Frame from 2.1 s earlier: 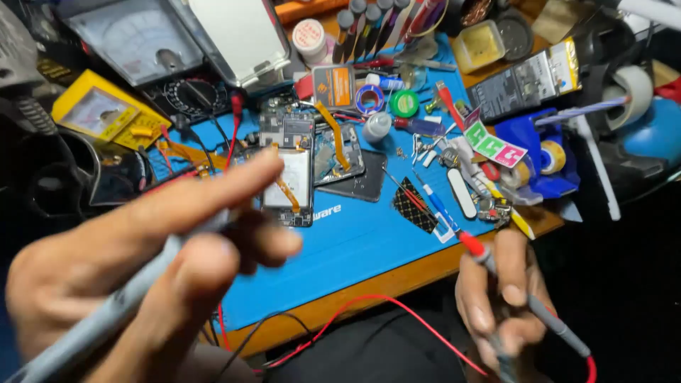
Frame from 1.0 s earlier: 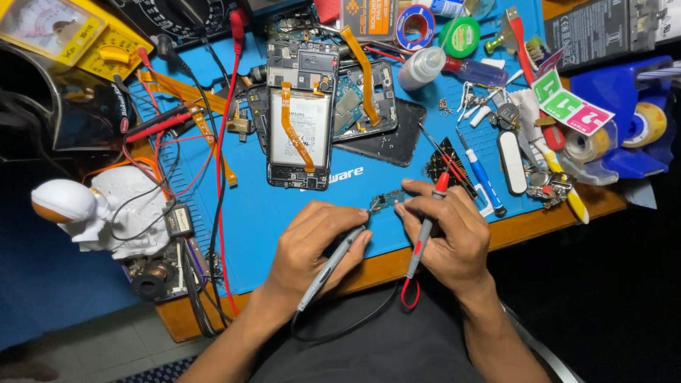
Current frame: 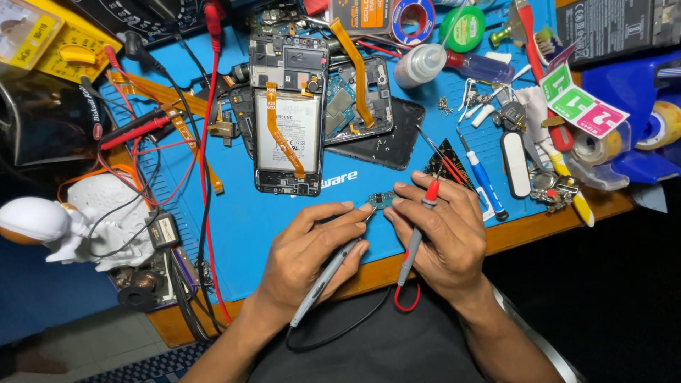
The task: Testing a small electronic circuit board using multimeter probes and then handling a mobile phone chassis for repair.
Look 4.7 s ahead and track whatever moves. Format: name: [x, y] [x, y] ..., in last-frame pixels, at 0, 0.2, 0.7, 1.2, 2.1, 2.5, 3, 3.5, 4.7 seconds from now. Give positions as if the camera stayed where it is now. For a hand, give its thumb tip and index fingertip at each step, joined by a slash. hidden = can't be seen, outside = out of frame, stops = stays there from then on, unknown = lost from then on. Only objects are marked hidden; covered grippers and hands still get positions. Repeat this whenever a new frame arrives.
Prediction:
gray and red multimeter probe: [416, 236] [421, 237] [460, 256] [434, 238] [448, 243] [450, 269] [431, 244] [450, 246] [468, 267]
right hand: [387, 208]/[389, 205] [389, 209]/[396, 205] [432, 238]/[425, 195] [394, 203]/[398, 183] [424, 203]/[413, 189] [422, 242]/[416, 216] [393, 210]/[392, 198] [431, 205]/[417, 194] [440, 225]/[454, 217]

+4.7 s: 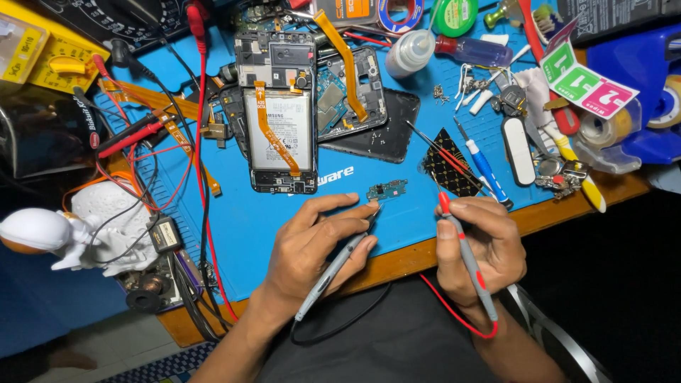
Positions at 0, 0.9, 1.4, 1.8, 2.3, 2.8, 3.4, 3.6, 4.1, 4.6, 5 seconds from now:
gray multimeter probe with black lead: [328, 276] [349, 270] stops
gray and red multimeter probe: [469, 260] [454, 264] stops
left hand: [375, 233]/[373, 225] [392, 222]/[393, 215] [391, 221]/[393, 213] [391, 220]/[392, 212] [390, 221]/[391, 213] [395, 224]/[387, 214] stops
right hand: [439, 218]/[454, 209] [419, 217]/[422, 214] stops

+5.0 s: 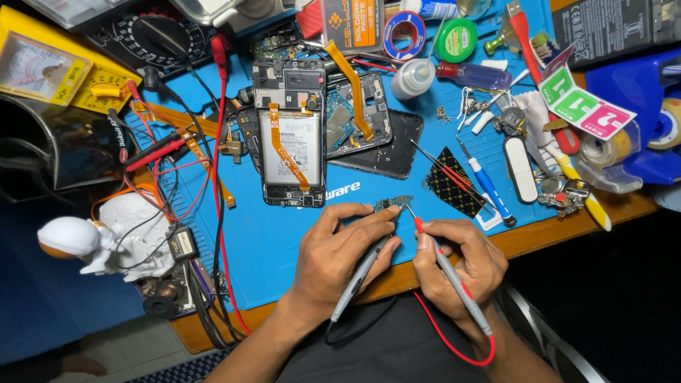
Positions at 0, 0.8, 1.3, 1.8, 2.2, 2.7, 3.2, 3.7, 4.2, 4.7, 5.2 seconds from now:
gray multimeter probe with black lead: [355, 280] [357, 284] [312, 276] [355, 291] [359, 289] stops

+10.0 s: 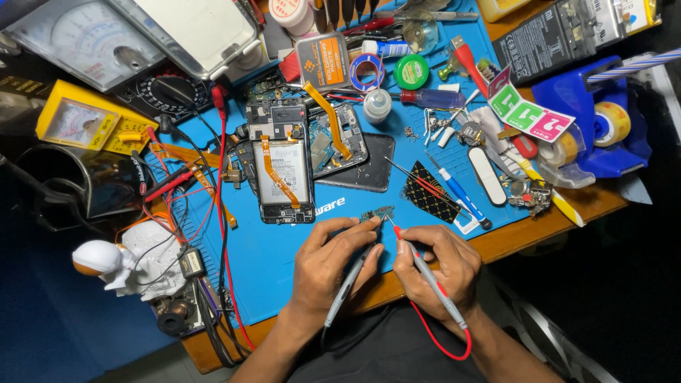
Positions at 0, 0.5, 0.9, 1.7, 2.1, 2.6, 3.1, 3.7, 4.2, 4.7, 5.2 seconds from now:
gray multimeter probe with black lead: [345, 288] [345, 288] [345, 288] [344, 289] [344, 289] [344, 290] [345, 292] [337, 289] [329, 292] [320, 302] [330, 297]
gray and red multimeter probe: [431, 279] [431, 279] [432, 278] [431, 279] [430, 279] [432, 280] [440, 281] [436, 270] [438, 266] [422, 251] [417, 246]
left hand: [383, 246]/[373, 236] [383, 245]/[373, 235] [383, 245]/[373, 235] [381, 245]/[371, 234] [381, 245]/[372, 235] [382, 245]/[372, 234] [385, 248]/[375, 237] [372, 244]/[360, 237] [354, 244]/[346, 242] [344, 253]/[338, 253] [364, 251]/[357, 250]
right hand: [402, 241]/[404, 236] [401, 242]/[403, 236] [401, 242]/[404, 235] [401, 244]/[404, 236] [399, 241]/[403, 235] [401, 243]/[404, 236] [411, 241]/[413, 237] [412, 230]/[426, 221] [409, 236]/[406, 223] [388, 226]/[391, 215] [375, 225]/[390, 213]

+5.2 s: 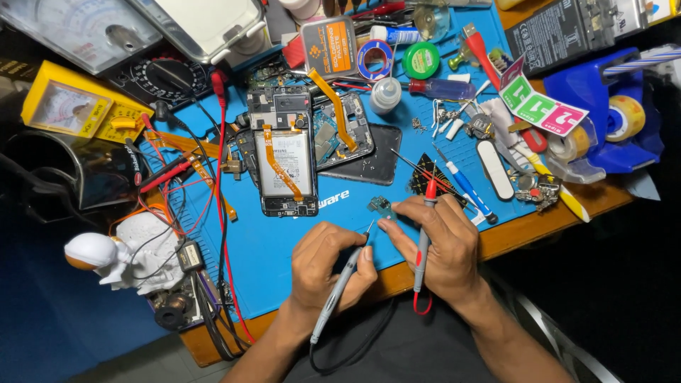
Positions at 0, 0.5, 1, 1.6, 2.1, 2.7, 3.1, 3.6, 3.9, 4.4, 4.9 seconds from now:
gray multimeter probe with black lead: [335, 293] [345, 286] [340, 287] [344, 278] [347, 276] [332, 281] [330, 279] [329, 283] stops
gray and red multimeter probe: [424, 240] [459, 248] [465, 270] [435, 254] [429, 251] [423, 251] stops
left hand: [370, 246]/[362, 244] [381, 241]/[373, 233] [376, 239]/[374, 233] [376, 239]/[366, 231] [376, 241]/[370, 228] [359, 240]/[360, 224] [358, 236]/[359, 222] [357, 236]/[357, 226] [356, 238]/[358, 226] [354, 240]/[358, 233] [355, 242]/[357, 235]
right hand: [380, 219]/[396, 207] [435, 223]/[435, 189] [424, 228]/[425, 218] [390, 219]/[407, 202] [391, 219]/[400, 201] [381, 222]/[393, 199] [381, 221]/[390, 202] [382, 219]/[389, 202] [384, 218]/[390, 201] [394, 212]/[390, 200] [393, 212]/[389, 200]

